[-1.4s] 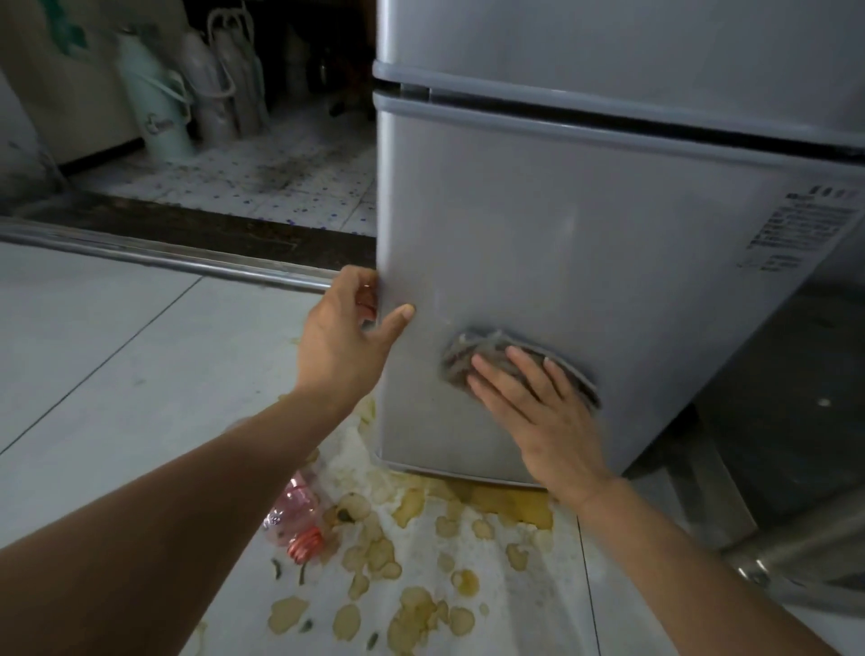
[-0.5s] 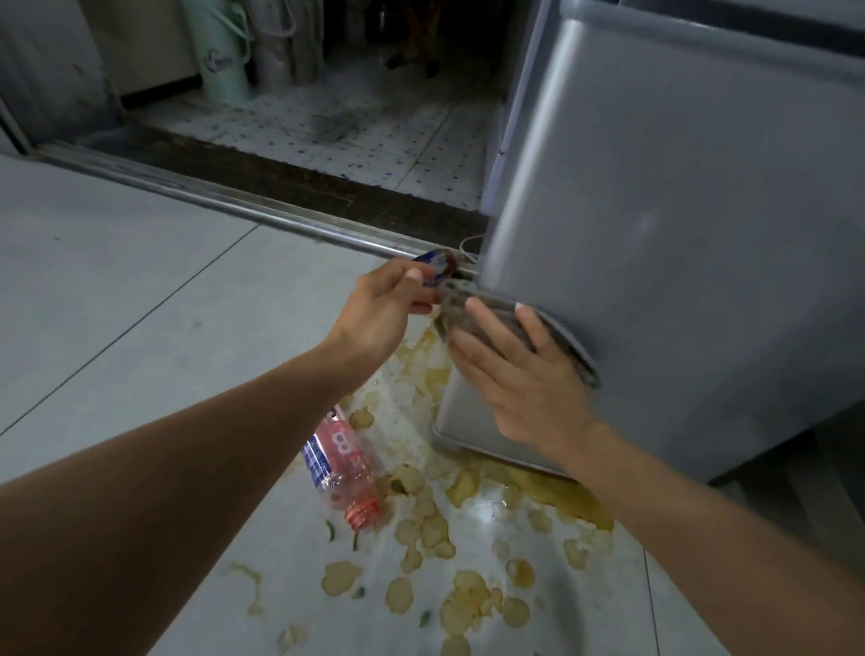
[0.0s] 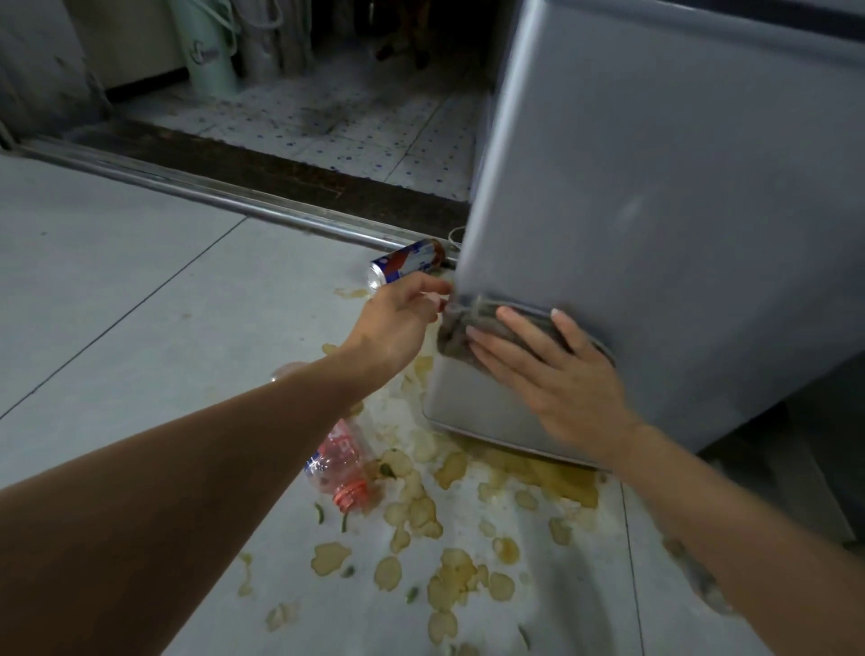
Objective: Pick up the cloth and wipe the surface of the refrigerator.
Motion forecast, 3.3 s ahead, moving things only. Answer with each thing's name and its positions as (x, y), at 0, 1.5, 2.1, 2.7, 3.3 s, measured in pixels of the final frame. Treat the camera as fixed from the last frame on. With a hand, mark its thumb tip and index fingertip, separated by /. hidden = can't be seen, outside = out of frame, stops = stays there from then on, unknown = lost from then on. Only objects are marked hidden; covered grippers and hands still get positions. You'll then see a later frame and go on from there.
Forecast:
gray cloth: (507, 329) (657, 426) (679, 447) (562, 432) (557, 433)
left hand: (430, 295)/(453, 291) (492, 313)/(446, 304) (476, 357)/(441, 330) (483, 356)/(442, 325) (462, 360)/(436, 347)
right hand: (531, 351)/(481, 323) (659, 466)/(643, 442) (667, 455)/(680, 454) (544, 442)/(573, 428) (534, 439)/(577, 435)

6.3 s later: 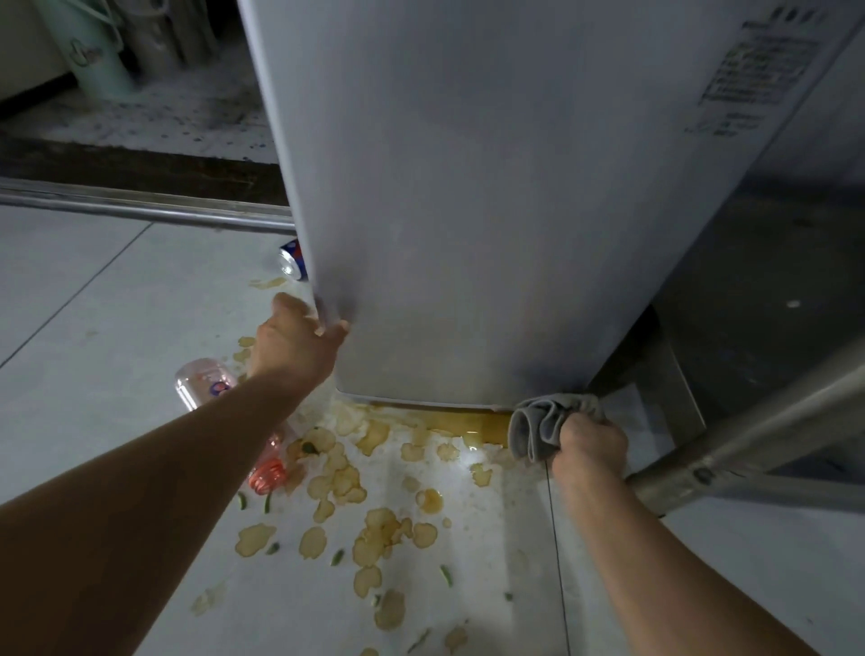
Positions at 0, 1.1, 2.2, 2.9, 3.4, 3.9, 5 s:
gray cloth: (547, 423) (566, 360) (666, 164) outside outside outside outside
left hand: (342, 316)/(304, 309) (476, 276)/(528, 237) outside unknown
right hand: (565, 417)/(568, 410) (611, 334)/(629, 309) (859, 28)/outside unknown

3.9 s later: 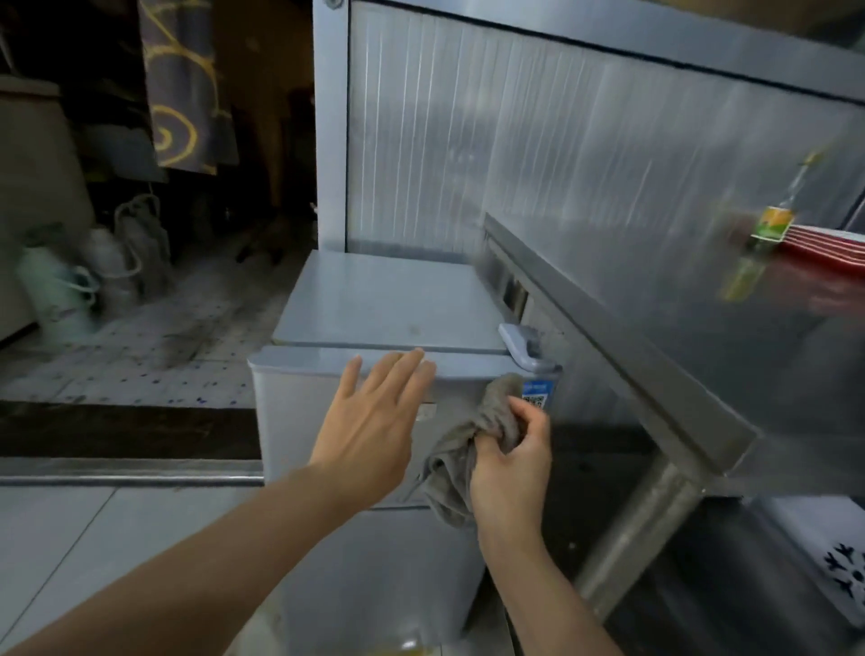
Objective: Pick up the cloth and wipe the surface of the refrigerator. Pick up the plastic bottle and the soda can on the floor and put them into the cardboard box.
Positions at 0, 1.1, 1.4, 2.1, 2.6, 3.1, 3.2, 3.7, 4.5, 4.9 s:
gray cloth: (468, 453) (403, 330) (413, 337) stops
left hand: (408, 422)/(429, 349) (270, 339)/(264, 249) (209, 487)/(213, 376) outside outside outside outside outside outside outside
right hand: (481, 420)/(502, 390) (381, 305)/(410, 274) (343, 452)/(382, 405) outside outside outside outside outside outside outside

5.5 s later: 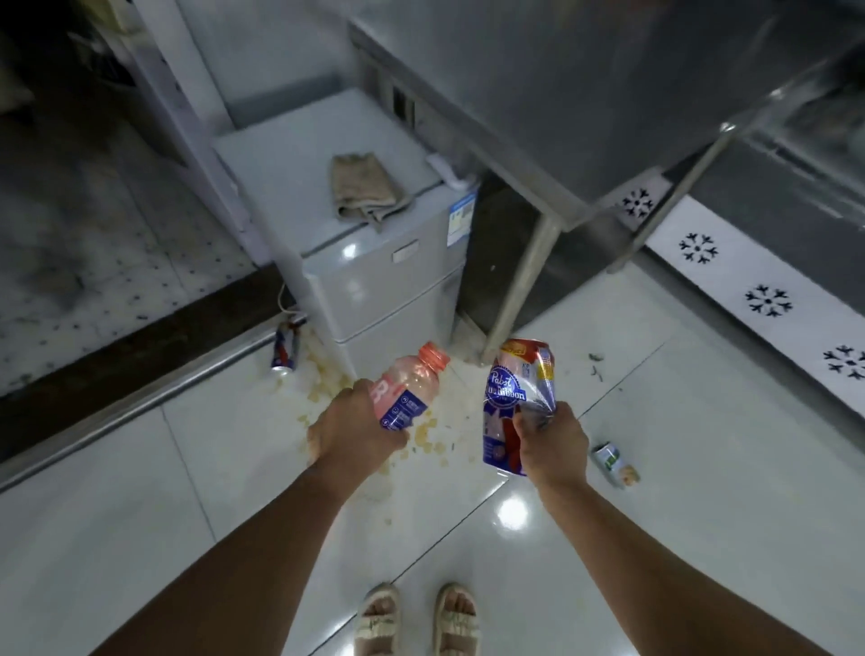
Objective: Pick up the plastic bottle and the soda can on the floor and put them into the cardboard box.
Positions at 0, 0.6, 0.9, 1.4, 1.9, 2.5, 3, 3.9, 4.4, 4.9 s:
pink plastic bottle: (395, 399) (676, 386) outside hidden hidden hidden hidden hidden hidden hidden
dented blue Pabst can: (518, 407) outside hidden hidden hidden hidden hidden hidden hidden hidden
left hand: (411, 430)/(373, 392) (716, 443)/(654, 350) outside unknown
right hand: (523, 411)/(538, 413) outside outside unknown

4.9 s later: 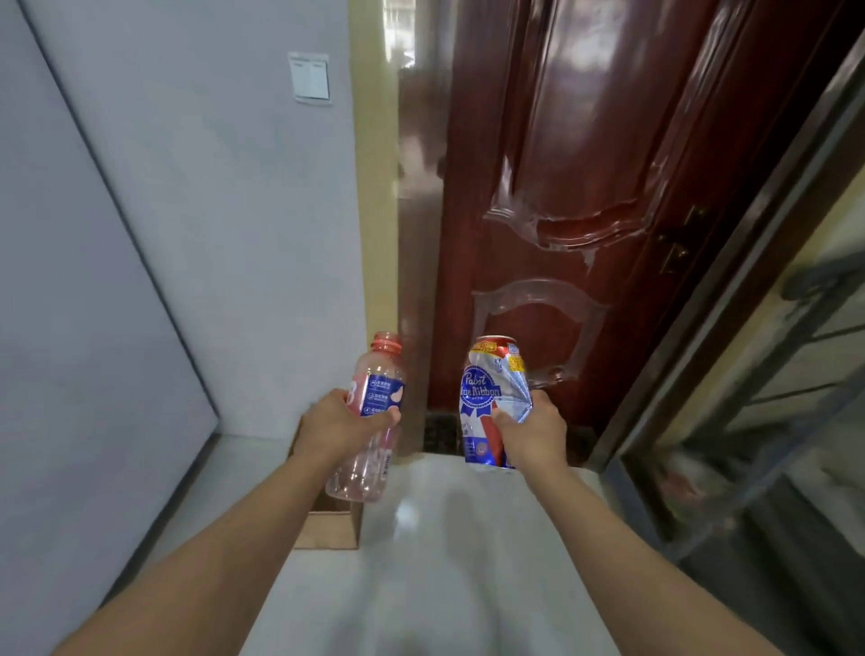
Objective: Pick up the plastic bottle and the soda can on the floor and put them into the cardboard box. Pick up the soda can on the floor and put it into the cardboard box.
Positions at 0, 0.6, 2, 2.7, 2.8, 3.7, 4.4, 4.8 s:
pink plastic bottle: (368, 418) (364, 391) (331, 442) (330, 490) (330, 492) (338, 466) (338, 466) hidden
dented blue Pabst can: (493, 402) (447, 333) (337, 409) (333, 463) (332, 465) (343, 449) (343, 449) hidden
left hand: (398, 409)/(361, 402) (382, 373)/(355, 389) (330, 425)/(324, 445) (327, 475)/(323, 496) (327, 478)/(323, 499) (316, 439)/(307, 459) (294, 398)/(278, 433) (281, 465)/(262, 525)
right hand: (493, 405)/(514, 394) (454, 333)/(457, 327) (337, 406)/(335, 398) (332, 461)/(330, 454) (333, 464)/(330, 456) (335, 423)/(326, 414) (317, 382)/(287, 376) (290, 421)/(237, 419)

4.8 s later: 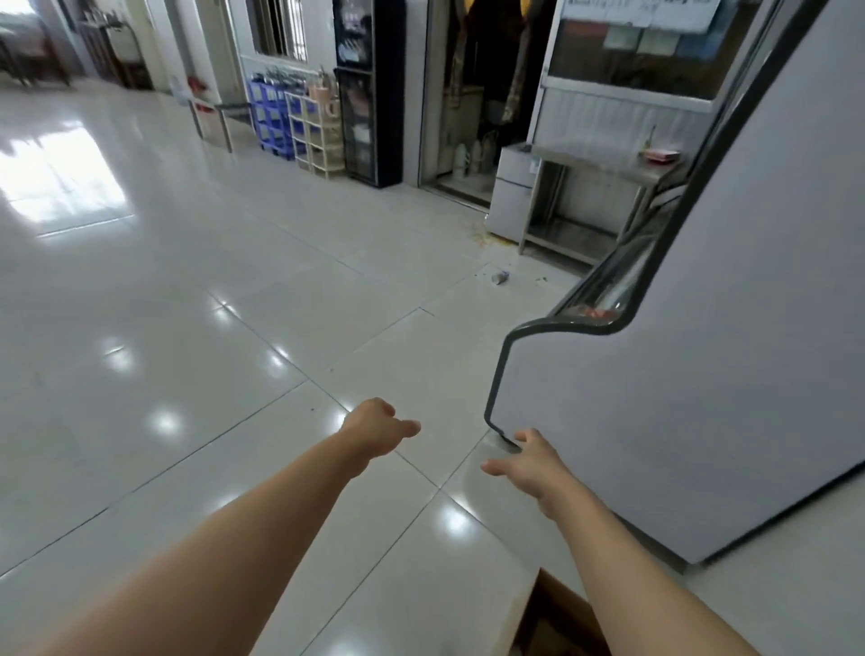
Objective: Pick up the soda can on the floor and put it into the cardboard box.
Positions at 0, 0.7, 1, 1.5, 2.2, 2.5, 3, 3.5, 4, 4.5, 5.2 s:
left hand: (418, 421)/(391, 411) (249, 237)/(243, 240) (270, 195)/(265, 200) (307, 149)/(303, 155) (366, 135)/(365, 141) (404, 129)/(400, 135) (440, 128)/(437, 134) (478, 135)/(476, 140) (501, 150)/(496, 156) (506, 180)/(503, 184) (495, 244)/(491, 247)
right hand: (482, 462)/(515, 429) (306, 258)/(350, 257) (322, 207)/(360, 209) (351, 162)/(383, 165) (393, 144)/(414, 151) (426, 138)/(441, 144) (459, 138)/(475, 144) (492, 143)/(507, 150) (512, 158)/(524, 166) (514, 190)/(523, 197) (499, 254)/(507, 262)

